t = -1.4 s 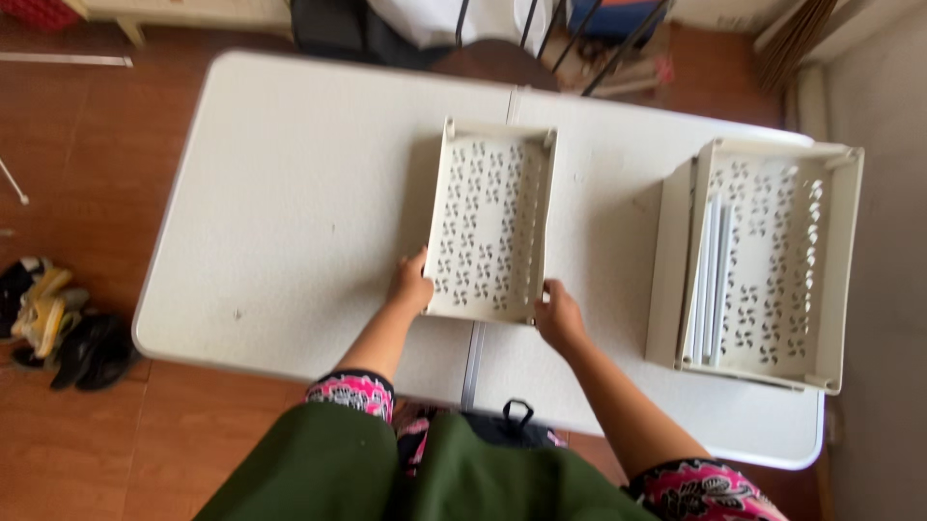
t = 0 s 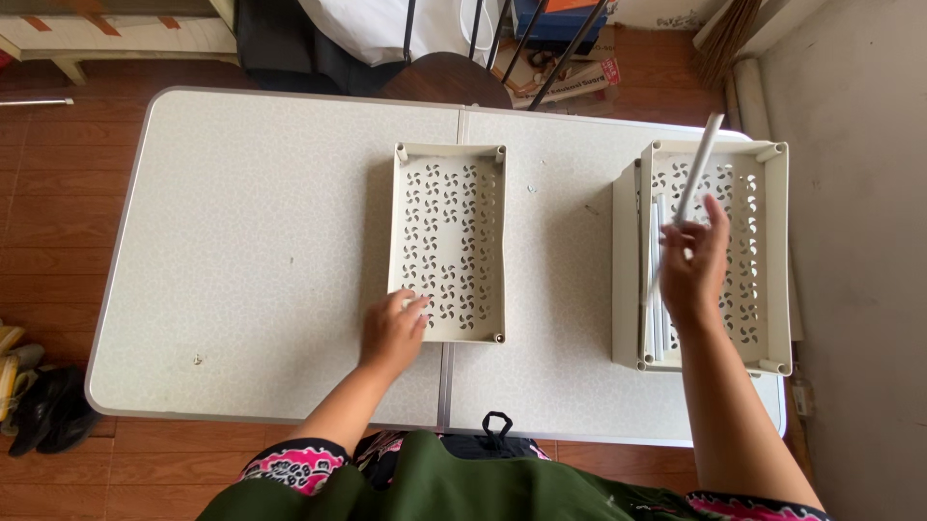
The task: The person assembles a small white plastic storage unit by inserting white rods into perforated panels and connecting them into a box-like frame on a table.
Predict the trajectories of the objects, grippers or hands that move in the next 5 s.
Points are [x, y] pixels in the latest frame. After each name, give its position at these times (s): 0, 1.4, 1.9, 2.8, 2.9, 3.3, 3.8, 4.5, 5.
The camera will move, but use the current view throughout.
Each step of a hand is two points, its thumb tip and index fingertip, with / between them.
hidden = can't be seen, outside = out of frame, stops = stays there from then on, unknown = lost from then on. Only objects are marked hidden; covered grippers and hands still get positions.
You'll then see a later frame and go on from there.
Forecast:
white rod: [684, 210] [533, 328] [513, 338] [531, 336] stops
left hand: [425, 319]/[424, 301] [478, 335]/[482, 332] [478, 336]/[485, 333] [464, 335]/[484, 334] [466, 335]/[484, 334] [466, 334]/[484, 331] [466, 332]/[488, 329] [468, 333]/[486, 330] [469, 338]/[490, 319]
right hand: [671, 231]/[687, 206] [515, 335]/[519, 326] [502, 346]/[507, 336] [511, 338]/[512, 332] [511, 340]/[512, 333] [511, 344]/[515, 336] [504, 334]/[527, 333] [518, 303]/[526, 338] [686, 278]/[696, 267]

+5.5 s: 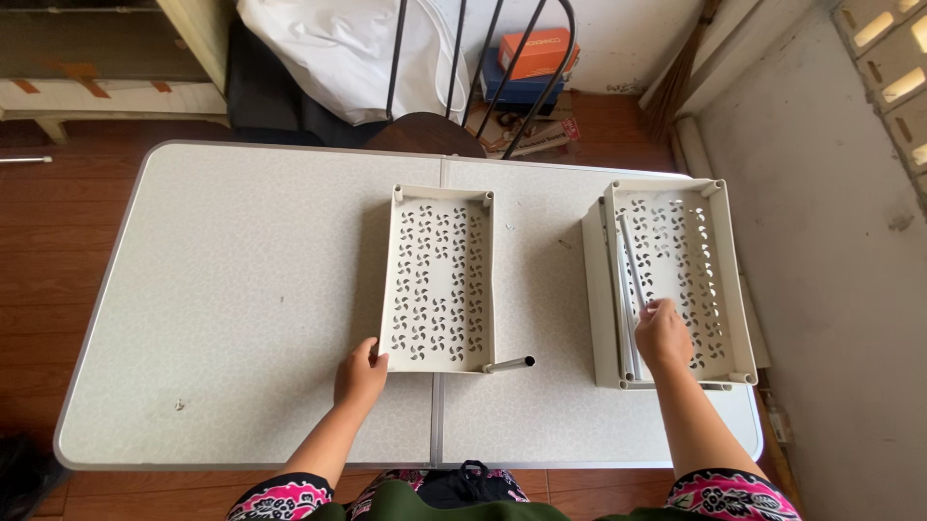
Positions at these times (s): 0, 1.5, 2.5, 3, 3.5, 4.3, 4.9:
white perforated plastic tray: [437, 281] [450, 265] [420, 277] [431, 276] [448, 285] [522, 271] [459, 265]
white rod: [510, 365] [510, 365] [510, 365] [510, 365] [510, 365] [656, 357] [623, 145]
white rod: [633, 268] [402, 305] [407, 379] [409, 371] [417, 377] [581, 306] [553, 219]
left hand: [386, 353]/[374, 338] [379, 376]/[383, 357] [431, 347]/[415, 377] [423, 336]/[405, 374] [381, 319]/[392, 338] [507, 329]/[475, 294] [430, 340]/[445, 311]
right hand: [646, 309]/[653, 308] [386, 338]/[387, 331] [402, 371]/[411, 384] [400, 383]/[406, 387] [395, 385]/[393, 378] [572, 309]/[569, 302] [531, 263]/[499, 239]

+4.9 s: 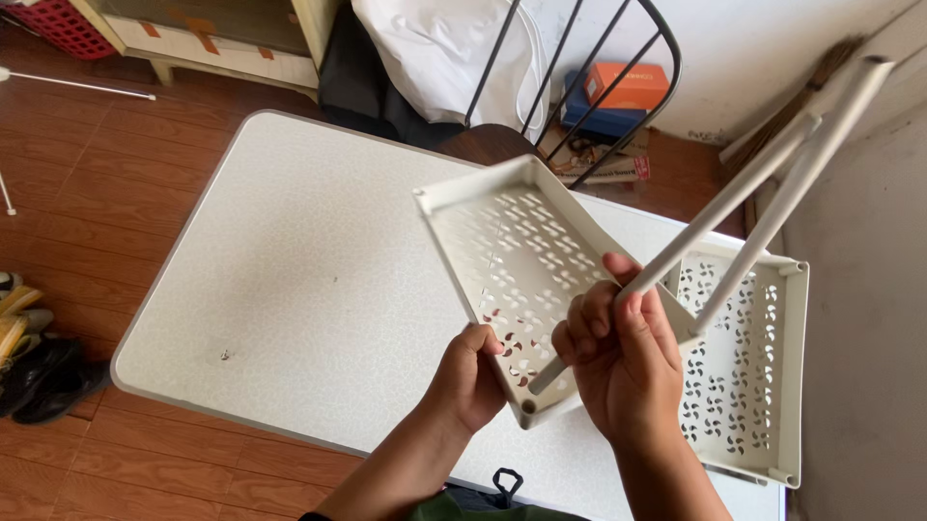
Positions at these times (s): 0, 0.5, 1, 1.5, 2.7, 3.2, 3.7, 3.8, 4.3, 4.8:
white perforated plastic tray: [539, 278] [447, 262] [427, 259] [392, 236] [380, 233] [433, 248] [416, 246] [404, 239] [363, 189] [348, 196]
white rod: [789, 195] hidden hidden hidden [707, 332] [753, 311] [731, 258] [729, 269] [713, 361] [683, 247]
white rod: [674, 253] [655, 232] [600, 236] [723, 318] [595, 229] [627, 223] [587, 231] [583, 245] [642, 258] [611, 243]
left hand: [498, 345]/[511, 320] [467, 333]/[457, 291] [461, 325]/[440, 281] [440, 312]/[405, 262] [439, 297]/[390, 259] [466, 281]/[458, 282] [464, 299]/[449, 276] [463, 298]/[438, 273] [472, 297]/[432, 262] [444, 287]/[405, 250]
right hand: [639, 292]/[608, 261] [627, 291]/[585, 265] [574, 306]/[549, 260] [718, 325]/[699, 294] [613, 225]/[574, 228] [589, 265]/[551, 274] [561, 266]/[556, 232] [559, 272]/[561, 255] [613, 229]/[593, 294] [738, 283]/[655, 222]

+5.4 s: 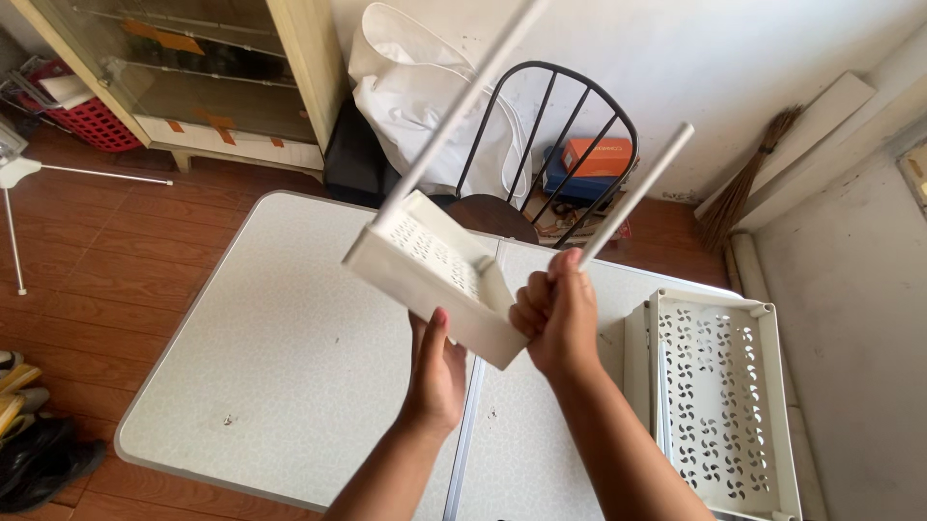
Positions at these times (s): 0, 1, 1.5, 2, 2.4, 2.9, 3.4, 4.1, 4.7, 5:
white perforated plastic tray: [439, 278] [467, 285] [445, 257] [450, 280] [444, 262] [435, 259] [435, 270] [475, 261] [437, 255] [507, 270]
white rod: [616, 220] [369, 190] [335, 93] [419, 84] [374, 69] [350, 76] [370, 82] [390, 65] [355, 65] [425, 77]
white rod: [461, 109] [328, 112] [412, 76] [490, 114] [469, 82] [452, 80] [460, 104] [515, 71] [457, 74] [545, 80]
white rod: hidden hidden hidden [670, 385] [705, 369] [612, 246] [602, 232] [649, 263] [715, 309] [660, 275]
left hand: [435, 309]/[418, 268] [359, 285]/[389, 281] [351, 297]/[418, 268] [463, 300]/[449, 268] [450, 278]/[443, 256] [439, 271]/[443, 253] [447, 272]/[449, 258] [455, 277]/[464, 259] [442, 268]/[446, 257] [484, 309]/[506, 303]
right hand: [575, 249]/[555, 286] [620, 276]/[678, 245] [584, 315]/[571, 314] [669, 421]/[685, 416] [689, 403]/[697, 408] [598, 269]/[582, 263] [587, 273]/[566, 272] [614, 299]/[586, 349] [635, 315]/[600, 352] [614, 303]/[575, 346]

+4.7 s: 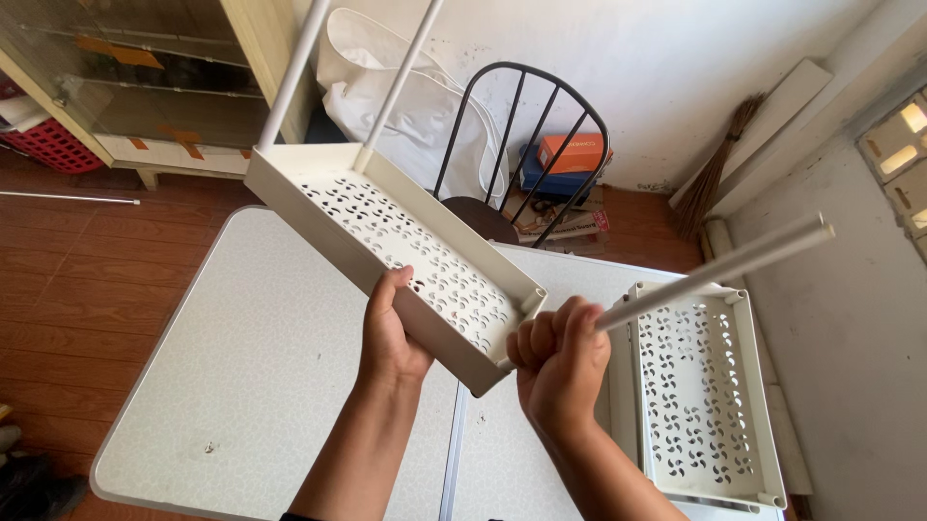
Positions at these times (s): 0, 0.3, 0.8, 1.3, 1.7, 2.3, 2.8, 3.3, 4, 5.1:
white perforated plastic tray: [401, 260] [474, 269] [400, 228] [396, 243] [398, 248] [401, 255] [404, 260] [393, 269] [451, 277] [423, 256]
white rod: [294, 72] [370, 80] [263, 60] [270, 70] [277, 71] [286, 72] [315, 62] [325, 67] [417, 118] [465, 75]
white rod: [403, 74] [493, 74] [400, 48] [389, 59] [399, 58] [403, 63] [427, 71] [415, 102] [514, 165] [564, 141]
white rod: [674, 292] [618, 263] [582, 227] [576, 255] [595, 253] [581, 258] [581, 273] [568, 267] [448, 164] [362, 113]
left hand: [406, 274]/[413, 262] [453, 312]/[478, 302] [429, 306]/[408, 268] [417, 305]/[404, 274] [427, 308]/[410, 278] [430, 308]/[415, 280] [435, 311]/[412, 288] [434, 309]/[402, 296] [364, 287]/[420, 276] [423, 286]/[407, 265]
right hand: [597, 306]/[568, 345] [576, 295]/[542, 341] [605, 281]/[597, 230] [561, 260]/[543, 265] [566, 239]/[543, 276] [574, 239]/[547, 277] [553, 275]/[537, 319] [543, 265]/[535, 310] [476, 352]/[476, 328] [670, 373]/[678, 372]

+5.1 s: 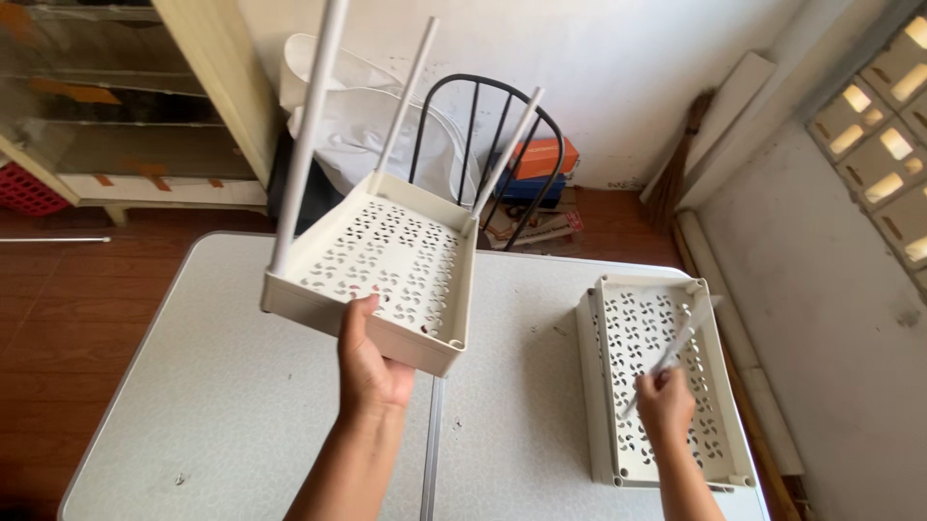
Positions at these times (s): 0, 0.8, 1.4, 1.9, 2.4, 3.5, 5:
white perforated plastic tray: [381, 272] [383, 283] [393, 298] [396, 288] [422, 278] [381, 267] [421, 282]
white rod: [407, 95] [398, 92] [411, 100] [433, 90] [501, 126] [429, 85] [503, 86]
white rod: [508, 152] [513, 142] [522, 150] [539, 157] [577, 211] [531, 149] [604, 171]
white rod: [309, 137] [312, 153] [338, 153] [322, 150] [446, 107] [312, 106] [361, 127]
white rod: [668, 357] [553, 237] [587, 249] [640, 253] [581, 242] [580, 282] [569, 255]
left hand: [380, 301]/[369, 281] [385, 324]/[391, 290] [389, 333]/[390, 304] [383, 322]/[387, 300] [424, 315]/[418, 301] [382, 303]/[372, 284] [415, 332]/[407, 303]
right hand: [642, 369]/[650, 367] [544, 259]/[521, 281] [564, 281]/[538, 326] [576, 297]/[542, 334] [528, 301]/[501, 329] [585, 277]/[559, 228] [582, 245]/[542, 281]

